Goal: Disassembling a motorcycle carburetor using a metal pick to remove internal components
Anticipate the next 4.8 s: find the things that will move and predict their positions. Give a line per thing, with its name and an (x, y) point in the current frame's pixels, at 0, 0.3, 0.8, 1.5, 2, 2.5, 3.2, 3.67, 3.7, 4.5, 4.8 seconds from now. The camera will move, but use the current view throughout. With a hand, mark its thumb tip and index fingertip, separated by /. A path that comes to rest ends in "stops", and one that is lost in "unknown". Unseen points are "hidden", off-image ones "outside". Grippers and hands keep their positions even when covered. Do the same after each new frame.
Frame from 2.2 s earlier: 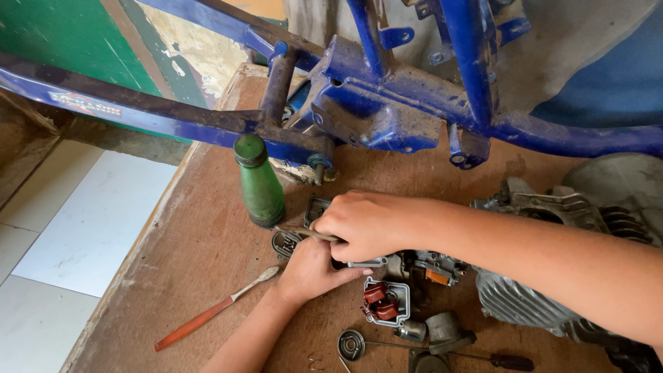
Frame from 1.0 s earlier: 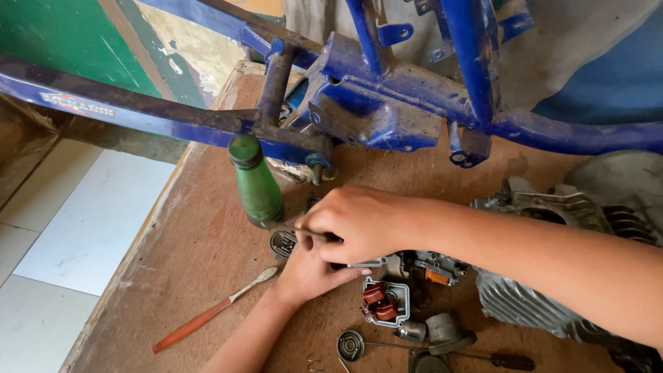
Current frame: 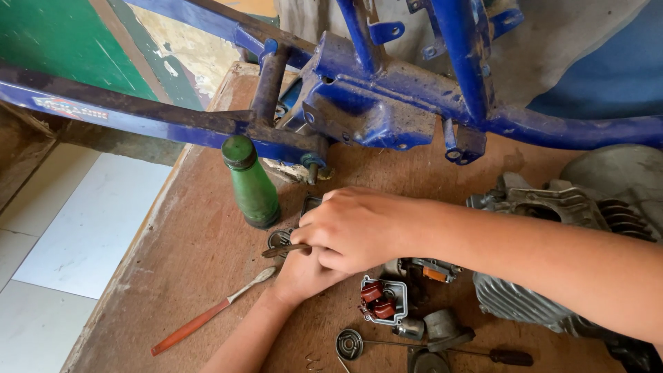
dirty beige toothbrush: (296, 247) (301, 237) (317, 249) (319, 252) (314, 241) (312, 255) (310, 243) (299, 234) (300, 238) (312, 245) (312, 245)
right hand: (324, 247)/(320, 245) (329, 232)/(332, 234) (326, 254)/(329, 264) (332, 268)/(331, 258) (323, 248)/(336, 254) (309, 261)/(323, 266) (312, 249)/(319, 253) (308, 240)/(316, 244) (308, 240)/(318, 246) (313, 255)/(324, 248) (318, 262)/(320, 246)

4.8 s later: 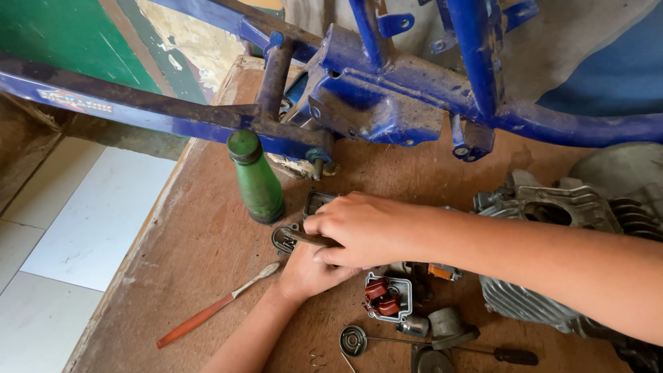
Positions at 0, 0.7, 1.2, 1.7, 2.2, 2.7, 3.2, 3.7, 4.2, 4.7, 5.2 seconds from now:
dirty beige toothbrush: (316, 240) (307, 232) (309, 206) (304, 234) (332, 172) (330, 180) (334, 190) (335, 172) (339, 179) (336, 190) (334, 162)
silver carburetor body: hidden (375, 267) (365, 258) (374, 268) (367, 248) stops
left hand: (361, 265)/(351, 242) (363, 269)/(349, 246) (366, 274)/(346, 237) (366, 277)/(352, 249) (369, 280)/(347, 234) (368, 279)/(349, 226) (368, 277)/(347, 230) (368, 276)/(348, 229) (368, 278)/(350, 225) (368, 278)/(349, 230) (364, 277)/(345, 216)
right hand: (322, 257)/(324, 241) (327, 243)/(318, 232) (316, 210)/(301, 195) (318, 234)/(303, 230) (323, 177)/(320, 162) (330, 180)/(317, 171) (329, 188)/(323, 179) (330, 174)/(326, 161) (336, 179)/(329, 168) (330, 189)/(324, 180) (329, 167)/(326, 152)

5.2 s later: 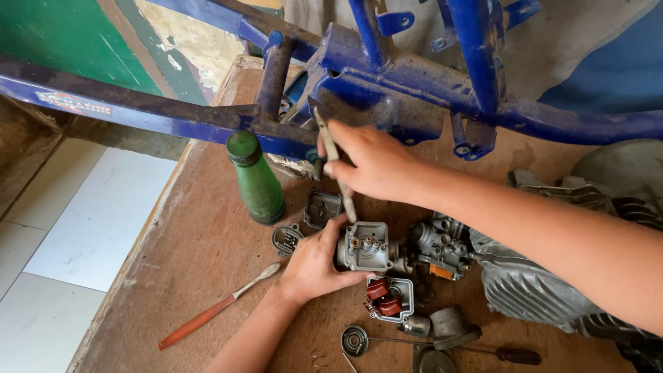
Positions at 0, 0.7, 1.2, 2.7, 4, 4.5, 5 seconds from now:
dirty beige toothbrush: (335, 163) (323, 183) (306, 212) (322, 196) (326, 191) (334, 188) (346, 181)
left hand: (365, 278)/(346, 217) (367, 285)/(327, 202) (367, 278)/(343, 222) (371, 281)/(338, 220) (368, 275)/(334, 205) (369, 276)/(351, 212) (370, 269)/(350, 218)
right hand: (330, 168)/(326, 152) (325, 196)/(320, 194) (312, 220)/(317, 230) (326, 205)/(332, 214) (327, 200)/(323, 201) (333, 203)/(344, 203) (351, 189)/(348, 188)

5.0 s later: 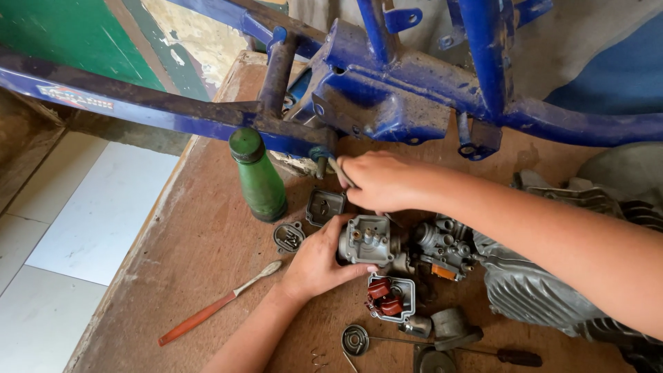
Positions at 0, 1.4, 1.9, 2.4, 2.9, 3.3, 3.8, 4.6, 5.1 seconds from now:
dirty beige toothbrush: (350, 182) (342, 165) (336, 175) (341, 193) (346, 190) (325, 210) (332, 200) (343, 179) (318, 249)
silver carburetor body: (369, 241) (320, 245) (325, 253) (332, 258) (336, 258) (343, 260) (342, 259) (338, 250) (339, 271)
left hand: (372, 270)/(353, 219) (288, 210)/(350, 222) (299, 208)/(349, 240) (324, 215)/(348, 231) (323, 216)/(347, 231) (338, 222)/(348, 226) (326, 223)/(347, 225) (314, 219)/(347, 223) (326, 236)/(343, 254)
right hand: (356, 190)/(352, 189) (323, 160)/(331, 148) (314, 174)/(320, 152) (319, 187)/(324, 172) (323, 185)/(329, 168) (311, 194)/(309, 182) (321, 188)/(319, 165) (333, 166)/(333, 140) (306, 251)/(295, 235)

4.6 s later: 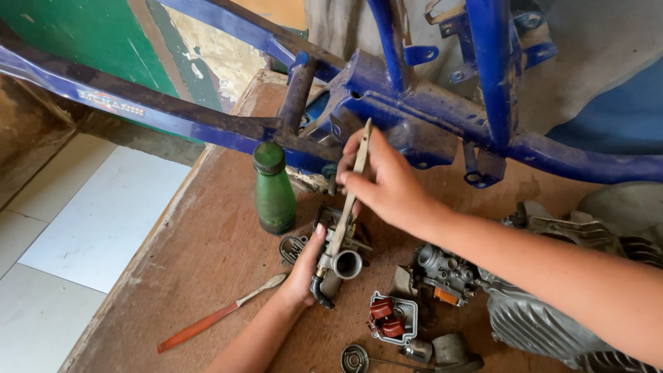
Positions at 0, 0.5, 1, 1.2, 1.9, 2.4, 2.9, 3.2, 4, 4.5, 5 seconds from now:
dirty beige toothbrush: (352, 192) (326, 257) (322, 278) (329, 276) (343, 221) (343, 254) (341, 256) (344, 256) (340, 230) (330, 260) (345, 215)
silver carburetor body: (340, 261) (340, 282) (340, 305) (344, 299) (370, 276) (373, 284) (372, 283) (370, 280) (364, 273) (364, 286) (371, 274)
left hand: (319, 229)/(350, 235) (329, 247)/(344, 265) (342, 263)/(346, 254) (342, 260)/(355, 259) (353, 248)/(370, 242) (353, 257)/(363, 256) (350, 256)/(360, 256) (347, 251)/(363, 256) (340, 238)/(364, 241) (344, 257)/(339, 236) (343, 241)/(366, 230)
right hand: (343, 179)/(345, 155) (315, 259)/(305, 243) (320, 293)/(305, 280) (330, 289)/(313, 269) (331, 215)/(334, 202) (335, 244)/(329, 234) (335, 255)/(328, 238) (336, 254)/(330, 235) (332, 227)/(331, 214) (330, 262)/(321, 260) (337, 210)/(318, 192)

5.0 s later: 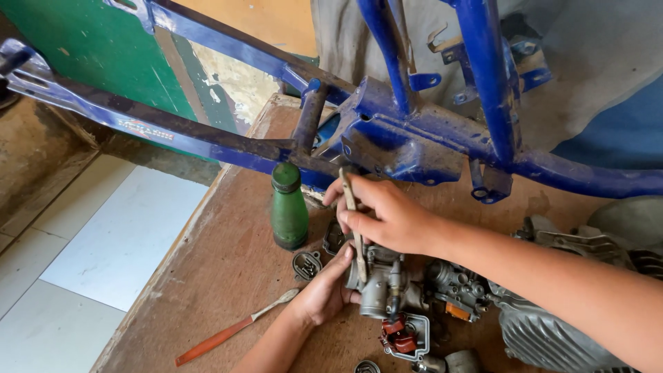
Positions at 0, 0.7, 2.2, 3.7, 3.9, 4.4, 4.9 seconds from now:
dirty beige toothbrush: (353, 224) (355, 222) (350, 229) (348, 221) (346, 257) (355, 240) (351, 266)
silver carburetor body: (379, 283) (379, 280) (375, 279) (374, 280) (370, 285) (366, 273) hidden
left hand: (351, 250)/(373, 240) (378, 293)/(363, 242) (386, 294)/(377, 250) (386, 293)/(379, 264) (384, 290)/(373, 257) (384, 283)/(367, 248) (379, 282)/(365, 256)
right hand: (346, 219)/(328, 202) (345, 217)/(332, 211) (345, 225)/(324, 211) (348, 229)/(322, 228) (350, 266)/(343, 269) (351, 245)/(336, 247) (348, 274)/(340, 274)

